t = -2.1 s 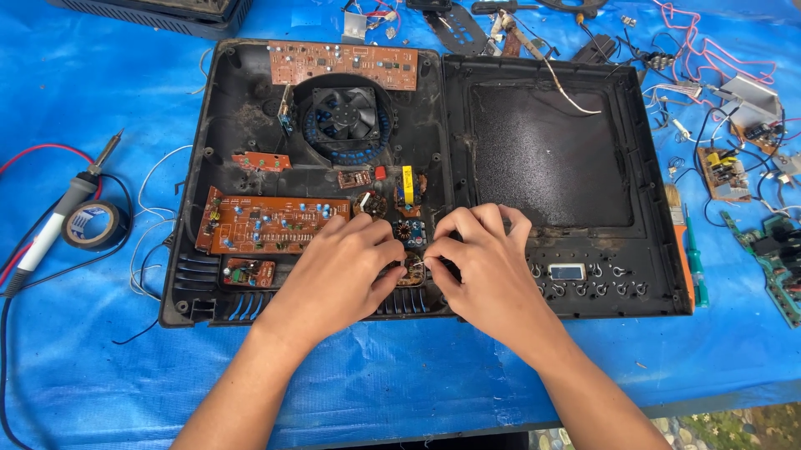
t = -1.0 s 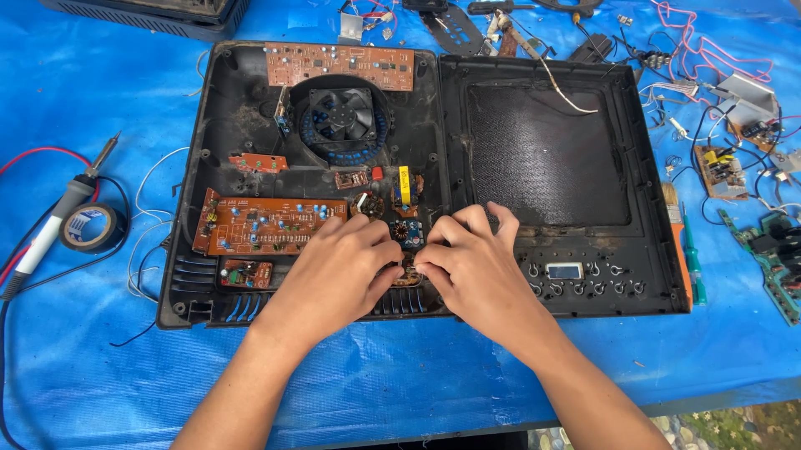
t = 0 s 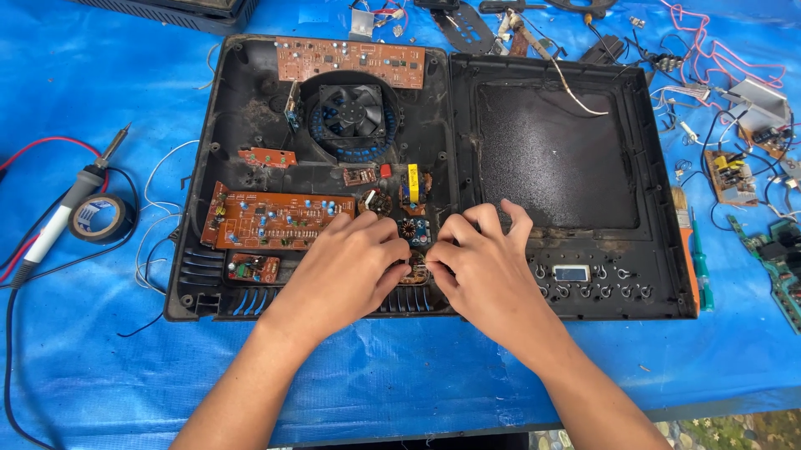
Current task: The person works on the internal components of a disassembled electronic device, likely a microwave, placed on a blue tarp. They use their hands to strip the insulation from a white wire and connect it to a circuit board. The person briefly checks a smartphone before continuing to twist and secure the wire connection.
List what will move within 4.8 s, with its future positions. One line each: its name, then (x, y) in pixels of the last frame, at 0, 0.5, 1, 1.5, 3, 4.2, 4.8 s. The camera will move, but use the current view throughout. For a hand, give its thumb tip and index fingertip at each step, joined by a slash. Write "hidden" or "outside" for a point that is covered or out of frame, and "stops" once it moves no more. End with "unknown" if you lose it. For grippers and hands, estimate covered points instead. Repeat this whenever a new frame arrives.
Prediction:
right hand: (438, 264)/(440, 275) (435, 265)/(436, 273) (436, 262)/(438, 267) (437, 265)/(440, 271) (426, 260)/(428, 263) (440, 264)/(440, 264) (436, 263)/(438, 270)

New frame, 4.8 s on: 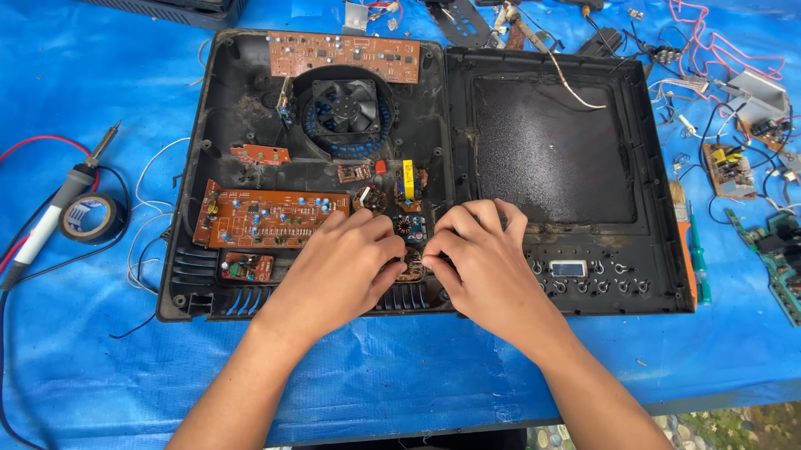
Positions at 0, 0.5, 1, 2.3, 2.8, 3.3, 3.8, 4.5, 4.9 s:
short white wire: (417, 259) (457, 222) (435, 256) (436, 254) (437, 238) (466, 217) (524, 187) (538, 186) (551, 181)
left hand: (395, 266)/(397, 263) (396, 267)/(398, 251) (424, 261)/(418, 259) (417, 246)/(410, 261) (414, 238)/(400, 252) (444, 247)/(414, 244) outside (387, 413)/(343, 438) (382, 414)/(348, 416)
right hand: (432, 260)/(434, 267) (471, 223)/(469, 224) (446, 251)/(444, 255) (444, 262)/(446, 274) (449, 255)/(463, 272) (486, 236)/(488, 247) (523, 226)/(514, 227) (536, 225)/(523, 227) (546, 222)/(533, 222)

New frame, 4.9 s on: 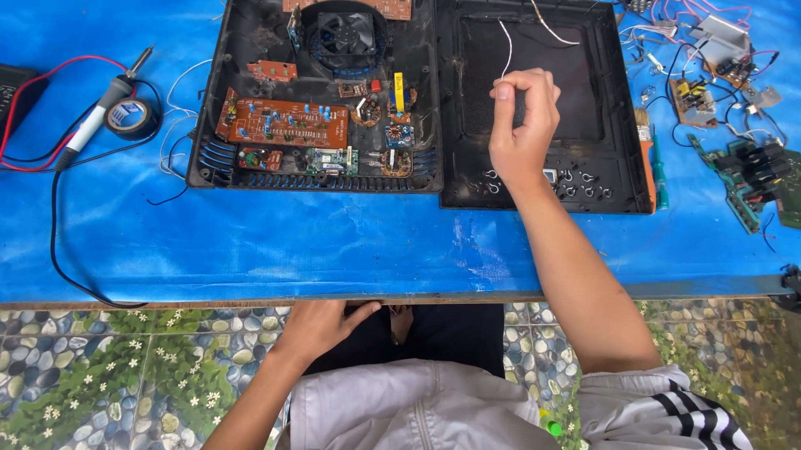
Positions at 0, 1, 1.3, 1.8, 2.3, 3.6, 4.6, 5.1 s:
short white wire: (509, 49) (519, 55) (520, 57) (521, 60) (522, 62) (525, 66) (533, 42) (509, 49)
left hand: (375, 307)/(345, 312) (373, 324)/(338, 326) (374, 333)/(370, 305) (374, 333)/(371, 305) (377, 320)/(359, 318) (385, 324)/(342, 327) (380, 306)/(365, 281) (335, 348)/(323, 339)
right hand: (506, 86)/(498, 94) (514, 85)/(505, 91) (517, 84)/(506, 90) (520, 83)/(508, 88) (522, 84)/(510, 88) (527, 82)/(514, 86) (527, 78)/(515, 87) (504, 89)/(496, 94)

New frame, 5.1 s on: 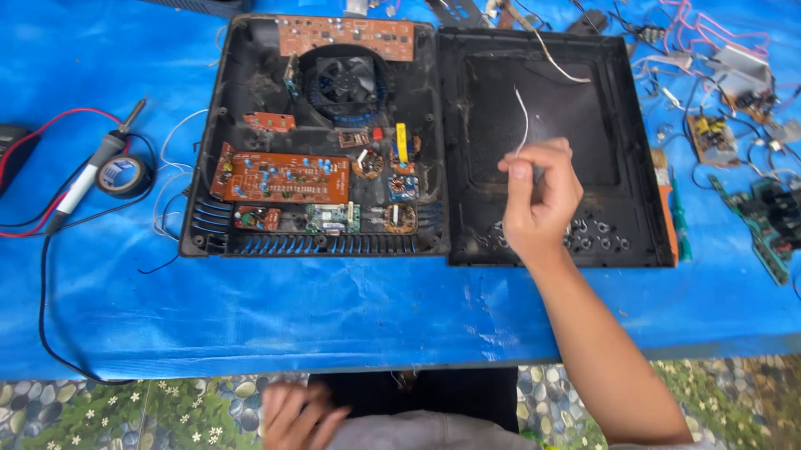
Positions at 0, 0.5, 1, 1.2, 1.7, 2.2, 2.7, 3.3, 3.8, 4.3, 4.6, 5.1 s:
short white wire: (524, 121) (418, 164) (384, 159) (371, 162) (345, 167) (348, 172) (355, 173) (350, 177) (351, 178) (352, 180) (352, 180) (358, 189)
left hand: (339, 407)/(327, 396) (347, 397)/(276, 416) (369, 155)/(376, 127) (347, 152)/(350, 152) (326, 173)/(327, 186) (331, 179)/(340, 189) (331, 176)/(339, 180) (325, 179)/(334, 179) (325, 184)/(338, 177) (329, 183)/(339, 180) (340, 187)/(341, 173) (345, 200)/(347, 182)
right hand: (520, 165)/(510, 164) (434, 186)/(428, 187) (397, 175)/(399, 175) (388, 174)/(384, 180) (365, 174)/(359, 177) (360, 167)/(355, 177) (369, 175)/(362, 176) (363, 181)/(356, 179) (366, 182)/(361, 180) (368, 180)/(362, 182) (366, 183)/(363, 185) (368, 183)/(365, 190)

